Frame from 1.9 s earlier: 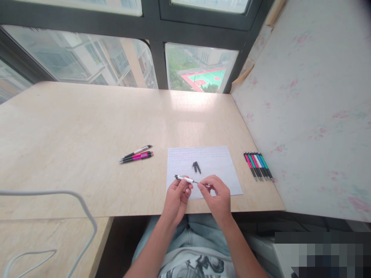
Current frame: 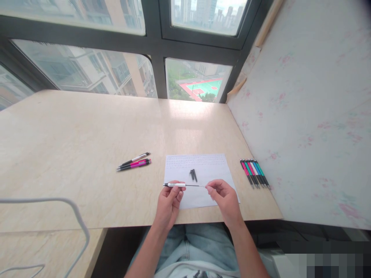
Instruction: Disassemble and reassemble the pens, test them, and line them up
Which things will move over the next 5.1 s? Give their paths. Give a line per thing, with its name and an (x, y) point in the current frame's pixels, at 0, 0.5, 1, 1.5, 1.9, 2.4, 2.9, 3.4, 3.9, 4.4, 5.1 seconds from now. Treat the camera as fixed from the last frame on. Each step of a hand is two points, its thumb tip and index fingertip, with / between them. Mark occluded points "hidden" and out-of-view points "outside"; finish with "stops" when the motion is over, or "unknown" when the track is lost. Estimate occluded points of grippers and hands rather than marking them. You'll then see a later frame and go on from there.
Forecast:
black inner pen tube: (195, 175) (195, 175) (195, 175) (195, 175) (194, 173) (214, 186) (203, 189) (195, 189) stops
left hand: (178, 186)/(178, 183) (181, 187)/(181, 185) (181, 188)/(181, 185) (176, 186)/(176, 183) (178, 187)/(179, 184) (179, 186)/(180, 184) (181, 187)/(181, 184) (183, 188)/(183, 185) stops
right hand: (208, 187)/(208, 187) (202, 188)/(202, 189) (200, 188)/(199, 188) (202, 186)/(199, 177) (200, 179)/(198, 178) (221, 188)/(218, 185) (212, 192)/(208, 190) (204, 190)/(200, 189) (202, 191)/(200, 192) (202, 191)/(202, 201) (201, 193)/(199, 194)

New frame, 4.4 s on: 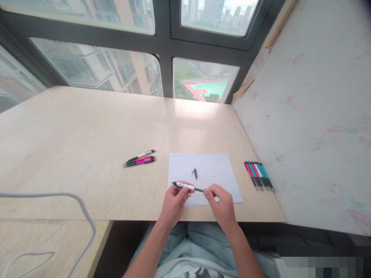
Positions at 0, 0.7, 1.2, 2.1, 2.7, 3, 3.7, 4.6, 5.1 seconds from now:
black rubber pen grip: (195, 174) (195, 174) (195, 174) (195, 174) (195, 173) (205, 176) (204, 191) (197, 186) (199, 187)
silver pen tip: (193, 171) (193, 171) (193, 171) (193, 171) (193, 171) (193, 171) (193, 171) (209, 187) (207, 188)
right hand: (206, 190)/(206, 199) (205, 191)/(203, 192) (204, 191)/(203, 192) (204, 192)/(202, 197) (196, 177)/(197, 176) (206, 180)/(207, 181) (204, 193)/(201, 191) (211, 185)/(209, 186) (208, 190)/(206, 189)

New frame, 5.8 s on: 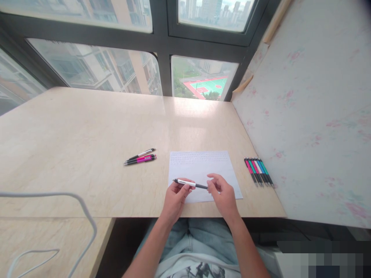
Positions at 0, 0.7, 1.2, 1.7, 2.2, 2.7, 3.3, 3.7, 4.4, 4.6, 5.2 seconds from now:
white pen: (188, 183) (187, 184) (188, 183) (194, 185) (218, 179) (211, 168) (212, 160) (213, 161) (221, 160) (217, 159) (210, 166)
black rubber pen grip: (201, 186) (200, 187) (199, 187) (203, 193) (202, 181) (205, 176) (205, 165) (205, 166) hidden hidden hidden
silver pen tip: (209, 188) (207, 189) (206, 190) (201, 186) (196, 182) (201, 182) (201, 169) (201, 170) hidden hidden hidden
left hand: (190, 185)/(190, 182) (189, 184)/(189, 182) (189, 184)/(189, 182) (197, 187)/(195, 188) (187, 184)/(190, 185) (181, 182)/(185, 182) stops
right hand: (209, 182)/(207, 178) (209, 184)/(209, 198) (206, 186)/(208, 195) (200, 192)/(198, 190) (211, 176)/(206, 181) (208, 164)/(218, 154) (210, 157)/(223, 149) (210, 157)/(222, 150) (206, 159)/(208, 152) (211, 155)/(201, 162) (198, 160)/(200, 167)

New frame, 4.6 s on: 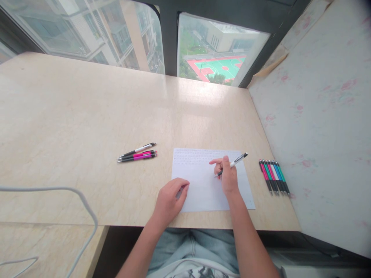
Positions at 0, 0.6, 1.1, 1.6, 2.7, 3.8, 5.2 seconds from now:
white pen: (232, 164) (221, 170) (221, 169) (221, 168) (239, 187) (224, 179) (250, 179)
right hand: (224, 158)/(211, 164) (207, 161)/(208, 169) (208, 160)/(210, 170) (208, 160)/(210, 170) (238, 178)/(243, 166) (231, 182)/(230, 177) (252, 184)/(249, 182)

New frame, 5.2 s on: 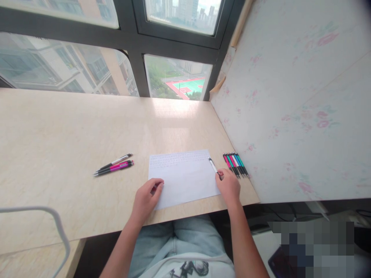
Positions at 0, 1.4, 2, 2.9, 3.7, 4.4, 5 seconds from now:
white pen: (216, 170) (227, 165) stops
purple pen: (115, 169) (115, 169) (115, 169) (122, 175) (164, 182) (161, 178) (164, 182)
silver pen tip: hidden hidden hidden hidden (177, 195) (178, 185) (184, 182)
black rubber pen grip: hidden hidden hidden hidden (172, 189) (171, 182) (178, 183)
left hand: (162, 185)/(164, 185) (162, 185)/(164, 185) (158, 186)/(161, 185) (121, 177)/(125, 172) (164, 180)/(163, 176) (162, 177)/(160, 175) (171, 183)/(174, 181)
right hand: (219, 175)/(218, 174) (229, 170)/(229, 170) (215, 170)/(214, 171) (192, 180)/(190, 180) (194, 177)/(193, 178) (183, 180)/(179, 190) (185, 178)/(183, 194)

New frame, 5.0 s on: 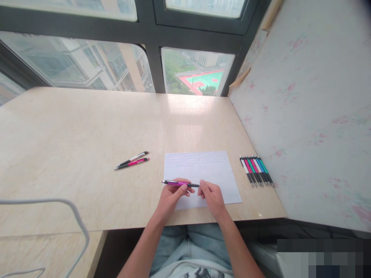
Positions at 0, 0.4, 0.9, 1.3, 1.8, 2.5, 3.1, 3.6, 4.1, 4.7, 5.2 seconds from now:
purple pen: (180, 184) (177, 179) (177, 177) (174, 176) (170, 176) (173, 177) (169, 175) (175, 178) (178, 178) stops
silver pen tip: (201, 185) (196, 180) (198, 178) (199, 176) (192, 171) (189, 170) stops
black rubber pen grip: (195, 185) (190, 180) (191, 179) (187, 176) (184, 176) (188, 179) (199, 170) (192, 172) stops
left hand: (187, 185)/(191, 183) (184, 180)/(187, 180) (184, 180)/(187, 179) (181, 178)/(183, 176) (178, 177)/(180, 175) (180, 179)/(181, 179) (174, 176)/(175, 174) (182, 180)/(182, 179) stops
right hand: (202, 180)/(199, 197) (198, 180)/(195, 185) (199, 180)/(197, 182) (201, 178)/(199, 178) (193, 172)/(190, 172) (191, 182)/(187, 180) (199, 172)/(198, 172) (194, 178)/(193, 189) (194, 183)/(193, 180) (196, 181)/(194, 185) (196, 183)/(196, 177)

